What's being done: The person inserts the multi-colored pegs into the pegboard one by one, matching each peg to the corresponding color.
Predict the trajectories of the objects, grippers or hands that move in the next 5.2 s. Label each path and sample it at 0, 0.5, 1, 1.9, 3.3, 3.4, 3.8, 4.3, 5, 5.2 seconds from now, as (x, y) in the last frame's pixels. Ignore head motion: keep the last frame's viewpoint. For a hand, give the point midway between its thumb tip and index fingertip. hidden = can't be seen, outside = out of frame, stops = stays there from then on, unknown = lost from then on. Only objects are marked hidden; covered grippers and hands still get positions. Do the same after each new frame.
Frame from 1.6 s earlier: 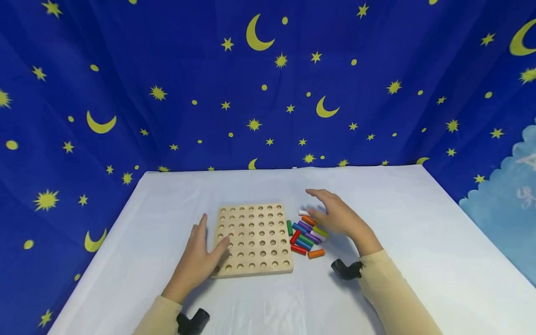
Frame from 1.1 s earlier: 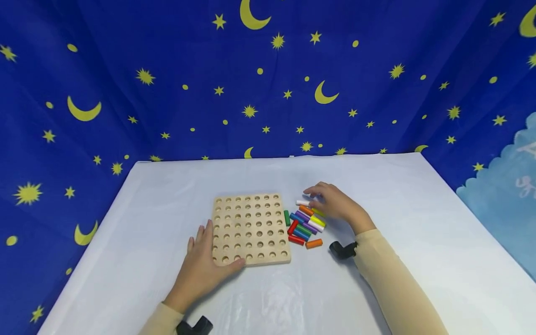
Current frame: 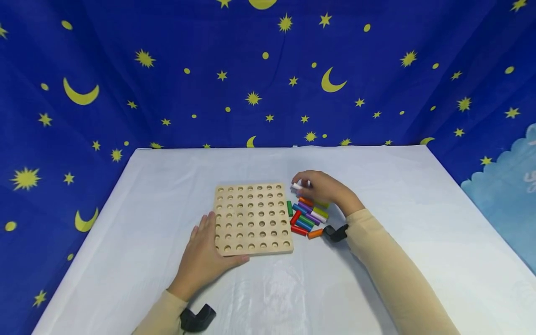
white peg: (297, 186) (281, 180) (269, 180) stops
white peg: (318, 217) (318, 217) hidden hidden hidden (317, 214) (317, 214) (315, 201) (294, 178) (284, 177)
right hand: (293, 189) (277, 183) (266, 184) (275, 180) (317, 217) (317, 218) (316, 219) (313, 204) (292, 182) (283, 180)

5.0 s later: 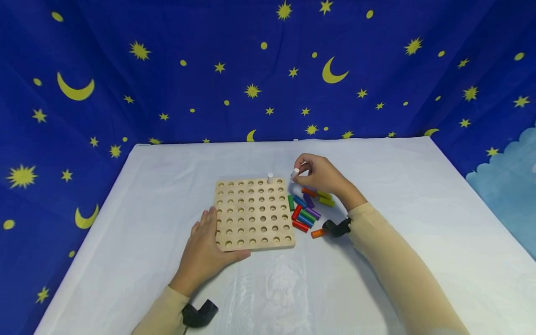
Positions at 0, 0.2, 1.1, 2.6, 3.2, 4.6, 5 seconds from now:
white peg: (295, 173) (285, 172) (280, 177) stops
orange peg: (310, 193) (310, 193) (310, 193) (307, 189) (307, 184) (273, 181) (270, 182)
right hand: (293, 176) (284, 174) (279, 180) (303, 192) (302, 188) (271, 187) (268, 189)

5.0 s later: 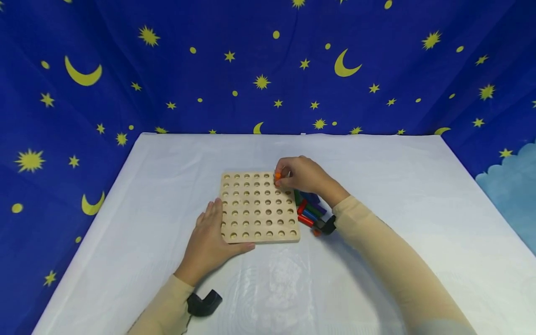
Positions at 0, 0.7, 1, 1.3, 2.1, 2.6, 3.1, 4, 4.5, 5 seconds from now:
orange peg: (317, 233) (317, 233) (317, 233) (317, 233) (325, 232) (326, 211) (314, 190) (290, 175) (288, 179) (288, 179)
right hand: (275, 183) (279, 180) (295, 190) (307, 216) (319, 234) (321, 214) (310, 195) (286, 180) (285, 182) (318, 185)

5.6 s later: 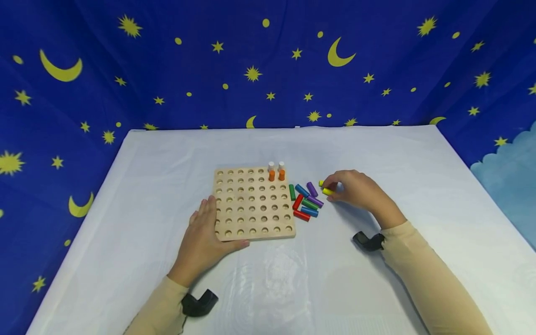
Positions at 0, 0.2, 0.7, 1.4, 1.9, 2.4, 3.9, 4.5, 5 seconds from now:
yellow peg: (328, 192) (328, 192) (323, 187) (303, 179) (287, 178) (276, 181) (273, 184) stops
right hand: (324, 194) (324, 195) (319, 190) (300, 183) (284, 181) (273, 184) (321, 175) stops

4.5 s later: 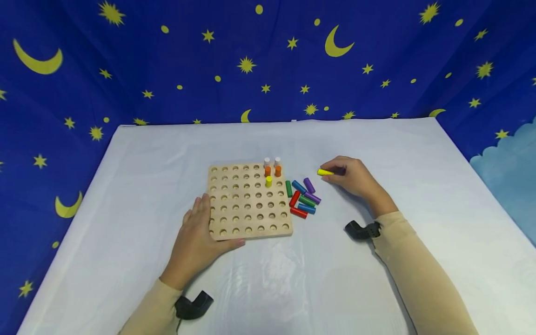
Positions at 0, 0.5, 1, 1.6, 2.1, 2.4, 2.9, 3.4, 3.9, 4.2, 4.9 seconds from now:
yellow peg: (325, 172) (325, 172) (316, 168) (294, 173) (281, 176) (280, 177) stops
right hand: (320, 173) (319, 173) (312, 171) (291, 177) (277, 179) (277, 181) (277, 183) (283, 176) (308, 180) (307, 185) (303, 186)

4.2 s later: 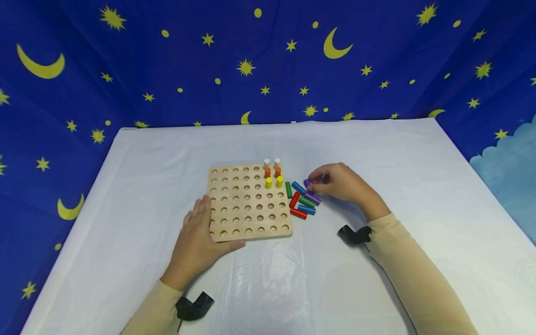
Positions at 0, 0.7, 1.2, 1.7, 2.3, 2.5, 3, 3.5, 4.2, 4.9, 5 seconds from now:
purple peg: (309, 185) (307, 185) (305, 183) (297, 176) (285, 179) (279, 184) (270, 189) stops
right hand: (307, 186) (303, 187) (301, 185) (293, 179) (281, 184) (276, 188) (267, 194) (265, 194) (279, 187) (308, 196) (308, 197)

